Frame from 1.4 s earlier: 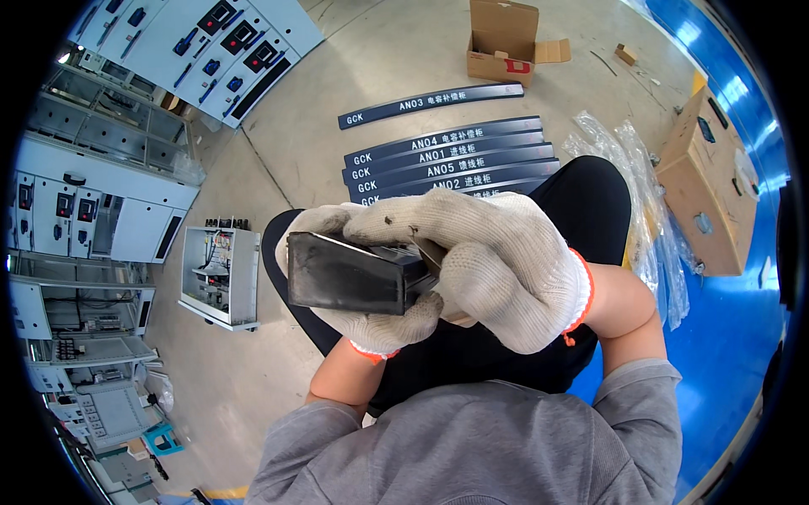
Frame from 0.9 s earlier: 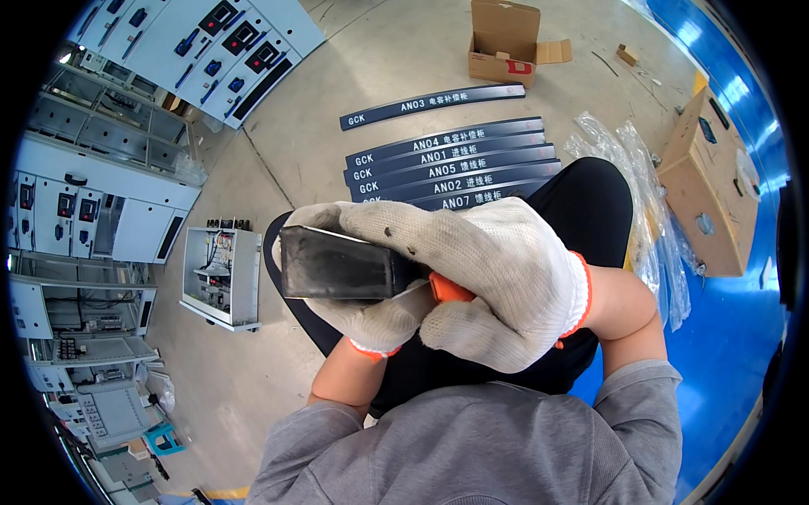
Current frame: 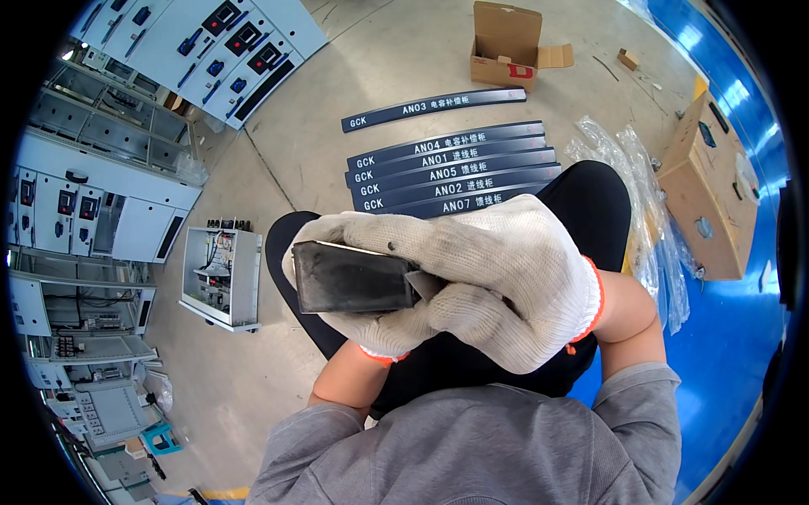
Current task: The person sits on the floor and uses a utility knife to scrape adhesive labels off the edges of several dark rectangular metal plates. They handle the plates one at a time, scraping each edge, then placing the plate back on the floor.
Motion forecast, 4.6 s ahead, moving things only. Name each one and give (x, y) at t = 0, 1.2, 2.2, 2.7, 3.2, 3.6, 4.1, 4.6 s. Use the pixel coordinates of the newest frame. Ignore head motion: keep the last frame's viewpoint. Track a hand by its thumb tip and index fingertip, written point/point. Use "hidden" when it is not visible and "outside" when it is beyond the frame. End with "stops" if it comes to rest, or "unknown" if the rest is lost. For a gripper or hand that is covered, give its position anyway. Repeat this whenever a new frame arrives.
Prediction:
dark metal plate labeled AN06: (354, 279) (349, 246) (345, 238) (352, 262) (371, 291) (382, 291) (392, 302) (399, 300)
orange utility knife: (432, 288) (493, 235) (434, 267) (444, 276) (461, 280) (454, 295) (463, 287) (460, 258)
left hand: (466, 308)/(349, 220) (342, 283)/(299, 185) (366, 258)/(317, 207) (394, 286)/(356, 220) (428, 307)/(352, 232) (435, 302)/(363, 237) (444, 314)/(378, 251) (455, 312)/(360, 249)
right hand: (450, 289)/(369, 223) (432, 238)/(449, 237) (411, 300)/(367, 167) (405, 328)/(369, 184) (411, 332)/(384, 229) (463, 386)/(364, 232) (428, 328)/(363, 242) (429, 309)/(384, 257)

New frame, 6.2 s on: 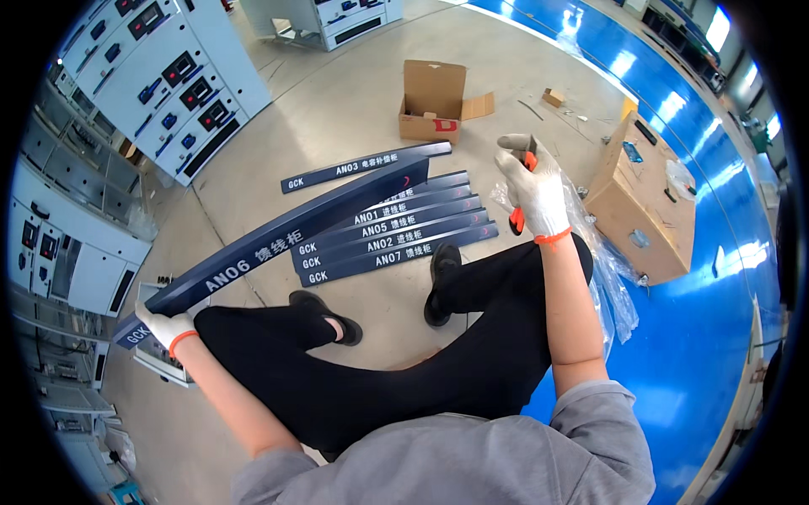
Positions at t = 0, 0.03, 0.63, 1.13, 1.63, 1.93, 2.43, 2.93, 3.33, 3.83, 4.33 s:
dark metal plate labeled AN06: (278, 242) (283, 242) (351, 227) (372, 256) (378, 221) (329, 215) (284, 256) (255, 251) (255, 253) (253, 260) (270, 274)
orange utility knife: (523, 189) (527, 191) (492, 169) (460, 187) (441, 150) (390, 162) (309, 179) (309, 214) (311, 206) (304, 215) (305, 226)
left hand: (138, 296)/(148, 285) (140, 294)/(151, 282) (221, 279)/(231, 277) (329, 249)/(328, 211) (386, 271)/(391, 233) (363, 260)/(345, 187) (335, 276)/(327, 237) (318, 264)/(310, 218) (323, 264)/(298, 216) (329, 271)/(305, 222) (347, 278)/(341, 237)
right hand: (499, 153)/(501, 146) (504, 152)/(508, 145) (445, 181)/(441, 146) (404, 228)/(393, 179) (389, 173)/(389, 122) (392, 164)/(382, 151) (297, 216)/(272, 165) (309, 230)/(277, 171) (308, 219)/(277, 161) (304, 228)/(276, 174) (315, 236)/(276, 186)

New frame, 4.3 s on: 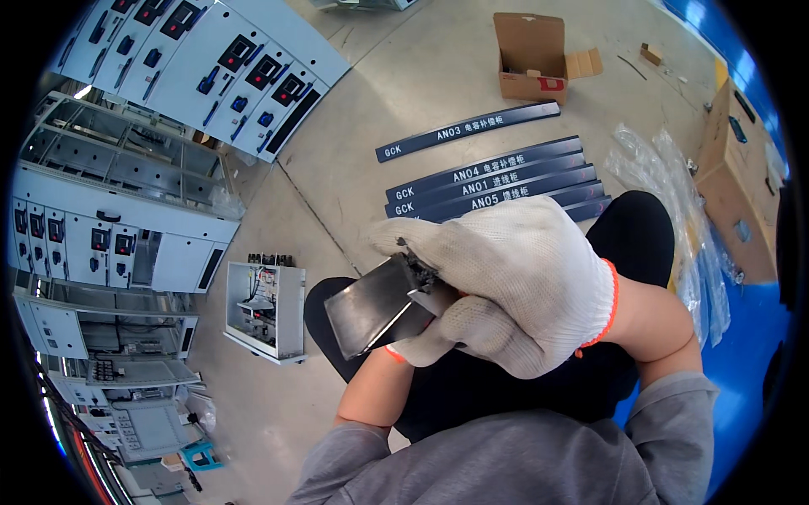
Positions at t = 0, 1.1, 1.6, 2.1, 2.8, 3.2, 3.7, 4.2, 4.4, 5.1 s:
dark metal plate labeled AN06: (379, 307) (455, 343) (466, 351) (418, 286) (391, 240) (397, 239) (381, 257) (361, 259) (357, 260) (378, 254)
orange utility knife: (440, 297) hidden hidden (519, 282) (501, 339) (514, 318) (529, 290) (428, 293) (420, 309) (400, 317)
left hand: (476, 310)/(470, 257) (515, 352)/(510, 292) (510, 350)/(509, 295) (470, 310)/(458, 256) (395, 256)/(405, 211) (358, 254)/(377, 198) (426, 267)/(312, 207) (409, 271)/(323, 190) (402, 271)/(300, 206) (337, 249)/(362, 213)
right hand: (453, 306)/(387, 235) (480, 335)/(454, 297) (496, 340)/(482, 313) (499, 322)/(484, 275) (515, 341)/(473, 314) (520, 339)/(529, 330) (530, 304)/(508, 285) (428, 315)/(381, 218) (421, 333)/(364, 251) (400, 337)/(339, 237)

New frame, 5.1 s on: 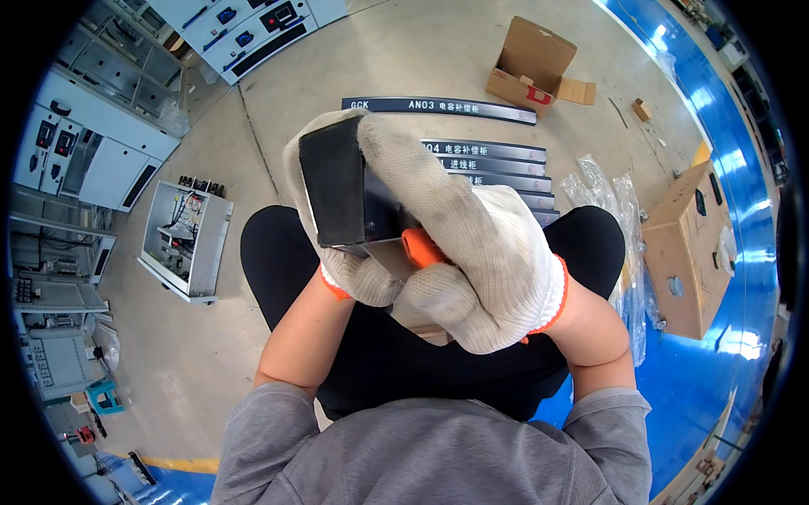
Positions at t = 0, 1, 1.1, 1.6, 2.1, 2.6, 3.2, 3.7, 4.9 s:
dark metal plate labeled AN06: (348, 189) (356, 233) (378, 258) (353, 220) (328, 212) (311, 207) (346, 200) (343, 210) (368, 197)
orange utility knife: (418, 250) (429, 302) (411, 280) (443, 246) (415, 275) (407, 254) (464, 249) (492, 234) (480, 267)
left hand: (305, 171)/(342, 141) (342, 197)/(361, 160) (371, 196)/(382, 155) (405, 237)/(430, 172) (380, 210)/(390, 150) (387, 199)/(383, 142) (306, 164)/(297, 101) (271, 163)/(292, 114) (357, 154)/(378, 135)
right hand: (395, 280)/(382, 127) (410, 292)/(381, 191) (407, 285)/(379, 182) (441, 274)/(413, 225) (419, 292)/(398, 258) (412, 266)/(394, 231) (465, 239)/(436, 188) (486, 202)/(486, 217) (477, 243)/(481, 249)

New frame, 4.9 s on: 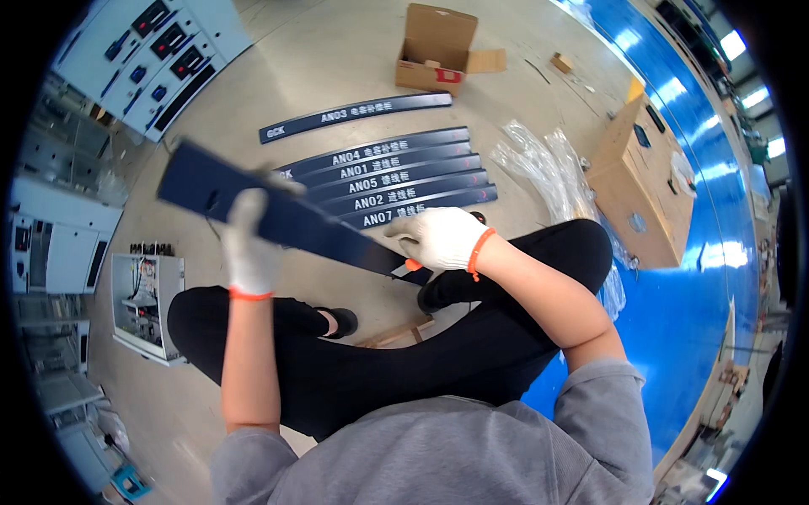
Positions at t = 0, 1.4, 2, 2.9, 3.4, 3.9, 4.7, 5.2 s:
dark metal plate labeled AN06: (297, 223) (352, 197) (382, 211) (367, 233) (360, 237) (375, 245) stops
orange utility knife: (412, 265) (493, 185) (492, 158) (518, 210) (496, 225) (484, 216) (259, 95) (222, 108)
left hand: (255, 193)/(274, 167) (340, 208)/(338, 179) (378, 218)/(371, 197) (423, 290)/(413, 265) (407, 311)/(399, 290) (413, 299)/(407, 285) (245, 130)/(244, 132) (219, 110)/(234, 114)
right hand: (401, 243)/(409, 247) (484, 116)/(461, 103) (466, 160)/(492, 175) (491, 176)/(500, 186) (481, 183)/(489, 199) (469, 179)/(476, 189) (273, 71)/(257, 81) (290, 121)/(286, 127)

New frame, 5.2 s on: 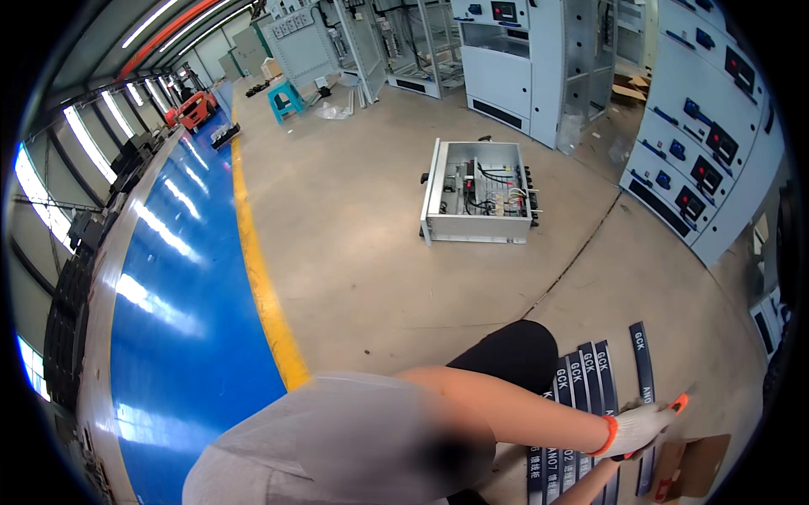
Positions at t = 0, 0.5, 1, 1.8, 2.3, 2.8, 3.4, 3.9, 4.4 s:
orange utility knife: (670, 412) (629, 461) outside outside outside outside hidden hidden hidden
dark metal plate labeled AN03: (647, 398) (647, 398) (647, 398) (634, 418) (693, 460) outside hidden hidden hidden
left hand: (669, 412)/(661, 423) (630, 461)/(623, 469) outside outside outside outside outside outside outside/(546, 492)
right hand: (643, 412)/(638, 401) (590, 422)/(594, 420) (620, 442)/(636, 438) (628, 436)/(645, 429) (678, 464)/(690, 461) outside outside outside/(559, 497) (556, 486)/(552, 478)

